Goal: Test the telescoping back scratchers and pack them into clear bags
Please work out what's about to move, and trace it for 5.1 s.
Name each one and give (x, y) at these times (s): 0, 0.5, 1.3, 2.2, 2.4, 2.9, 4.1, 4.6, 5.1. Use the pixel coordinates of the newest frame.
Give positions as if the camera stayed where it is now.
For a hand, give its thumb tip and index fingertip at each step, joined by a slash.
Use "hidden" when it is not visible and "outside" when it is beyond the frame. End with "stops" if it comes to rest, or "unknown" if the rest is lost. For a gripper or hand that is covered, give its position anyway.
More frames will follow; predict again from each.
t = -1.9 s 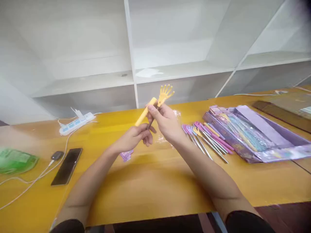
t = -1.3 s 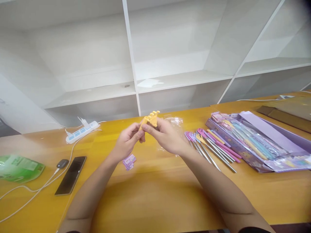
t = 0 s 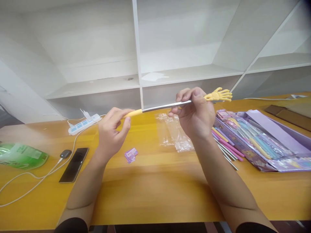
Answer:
telescoping back scratcher with yellow claw: (186, 102) (187, 103) (185, 105) (178, 108) (175, 110) (169, 113) (171, 113) (153, 110) (150, 113)
yellow handle sleeve: (130, 115) (133, 116) (134, 117) (135, 119) (137, 120) (140, 121) (141, 121) (122, 116) (119, 120)
left hand: (129, 117)/(135, 113) (132, 119)/(138, 117) (134, 121)/(141, 118) (135, 122)/(141, 119) (137, 124)/(143, 120) (140, 124)/(145, 122) (142, 124)/(145, 123) (124, 118)/(124, 119) (133, 119)/(136, 115)
right hand: (197, 87)/(185, 102) (201, 88)/(185, 106) (199, 90)/(184, 109) (191, 95)/(177, 113) (185, 98)/(173, 115) (176, 102)/(166, 119) (174, 103)/(163, 119) (165, 108)/(162, 107) (160, 110)/(158, 111)

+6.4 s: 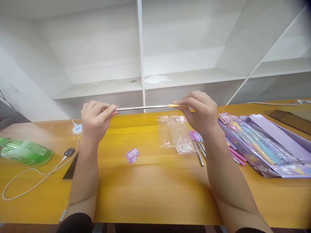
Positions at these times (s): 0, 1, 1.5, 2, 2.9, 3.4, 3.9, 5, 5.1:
telescoping back scratcher with yellow claw: (147, 107) (158, 98) (168, 95) (166, 93) (172, 94) (173, 93) (169, 94) (147, 111) (147, 111)
yellow handle sleeve: hidden hidden (77, 105) (74, 103) (83, 105) (78, 105) (86, 106) (110, 116) (111, 116)
left hand: (116, 109)/(117, 110) (93, 105)/(92, 107) (88, 105)/(81, 104) (87, 104)/(79, 103) (94, 103)/(87, 106) (89, 104)/(83, 108) (97, 107)/(92, 106) (135, 115)/(130, 115) (135, 115)/(130, 115)
right hand: (174, 106)/(174, 106) (218, 91)/(221, 91) (259, 88)/(257, 86) (252, 87)/(250, 87) (254, 92)/(253, 87) (258, 87)/(255, 82) (237, 88)/(232, 84) (174, 112)/(159, 111) (175, 111)/(161, 111)

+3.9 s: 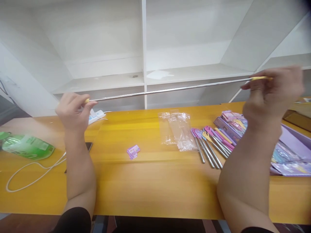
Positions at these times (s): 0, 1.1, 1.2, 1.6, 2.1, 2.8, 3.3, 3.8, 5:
telescoping back scratcher with yellow claw: (173, 89) (149, 107) (149, 107) (148, 112) (144, 113) (143, 114) (144, 114) (143, 113) (159, 93)
yellow handle sleeve: (86, 101) (112, 111) (112, 111) (114, 115) (104, 112) (103, 112) (104, 112) (102, 110) (74, 103)
left hand: (98, 102)/(92, 101) (137, 111)/(132, 110) (137, 111)/(131, 110) (142, 114)/(136, 114) (139, 116)/(132, 113) (139, 118)/(133, 113) (140, 119)/(134, 114) (137, 116)/(133, 112) (97, 99)/(95, 100)
right hand: (243, 83)/(239, 79) (177, 108)/(161, 107) (178, 107)/(163, 107) (170, 110)/(156, 110) (166, 114)/(154, 113) (165, 116)/(153, 115) (170, 116)/(155, 115) (167, 113)/(157, 114) (228, 85)/(217, 89)

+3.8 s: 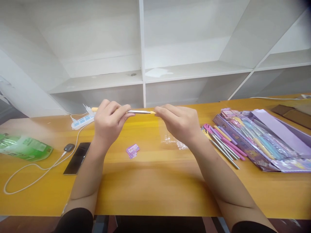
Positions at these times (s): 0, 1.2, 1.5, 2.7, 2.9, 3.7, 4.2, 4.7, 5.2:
telescoping back scratcher with yellow claw: (142, 112) (157, 92) (158, 92) (170, 87) (170, 88) (172, 86) (155, 94) (151, 96) (155, 99)
yellow handle sleeve: (99, 109) (70, 103) (64, 102) (67, 102) (64, 102) (43, 104) (67, 106) (70, 108) (79, 110)
left hand: (136, 115)/(131, 111) (94, 99)/(92, 100) (91, 99)/(89, 100) (80, 101)/(76, 102) (80, 101)/(77, 102) (76, 100)/(74, 101) (103, 102)/(101, 102) (110, 104)/(109, 102) (120, 107)/(117, 105)
right hand: (167, 111)/(156, 113) (228, 82)/(216, 87) (234, 81)/(225, 85) (259, 85)/(256, 72) (257, 85)/(255, 74) (253, 85)/(256, 72) (207, 90)/(205, 88) (196, 93)/(190, 90) (190, 97)/(186, 94)

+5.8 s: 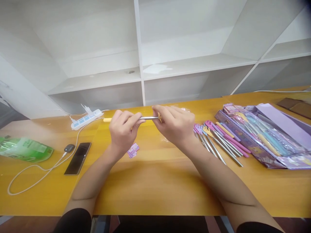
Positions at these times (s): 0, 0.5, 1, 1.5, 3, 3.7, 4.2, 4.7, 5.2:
telescoping back scratcher with yellow claw: (149, 118) (149, 117) (143, 116) (143, 104) (165, 86) (165, 93) (168, 93) stops
yellow handle sleeve: (111, 120) (107, 117) (101, 113) (78, 110) (45, 105) (45, 107) (47, 107) (46, 107) (51, 107)
left hand: (144, 119)/(143, 117) (142, 118)/(142, 117) (139, 118)/(135, 114) (115, 108)/(112, 106) (75, 103)/(74, 102) (73, 106)/(75, 107) (76, 107)/(79, 107) (76, 107)/(79, 108) (85, 107)/(88, 108)
right hand: (159, 113)/(155, 114) (159, 113)/(156, 115) (151, 118)/(154, 121) (170, 101)/(169, 106) (249, 78)/(255, 65) (262, 72)/(259, 66) (264, 72)/(263, 64) (266, 72)/(265, 64) (255, 71)/(253, 66)

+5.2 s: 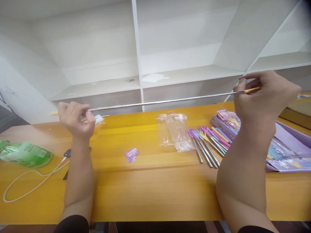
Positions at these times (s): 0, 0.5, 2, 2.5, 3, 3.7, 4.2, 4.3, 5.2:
telescoping back scratcher with yellow claw: (164, 101) (165, 103) (150, 113) (144, 124) (146, 122) (178, 114) (185, 112) (175, 105) (161, 130)
yellow handle sleeve: (60, 113) (83, 114) (98, 121) (111, 124) (121, 125) (172, 132) (180, 127) hidden hidden
clear plastic bag: (164, 131) (164, 131) (164, 131) hidden hidden (164, 130) (152, 122) (142, 118) (149, 129)
left hand: (90, 113)/(92, 114) (107, 112)/(109, 114) (126, 118)/(128, 118) (138, 125)/(141, 127) (146, 127)/(148, 125) (162, 150)/(165, 147) (144, 126)/(146, 127) (134, 119)/(137, 120) (148, 133)/(149, 133)
right hand: (239, 83)/(238, 78) (227, 84)/(226, 81) (180, 101)/(175, 100) (153, 121)/(149, 125) (152, 122)/(148, 120) (175, 96)/(173, 96) (183, 93)/(177, 93) (170, 103)/(162, 101) (153, 132)/(149, 130)

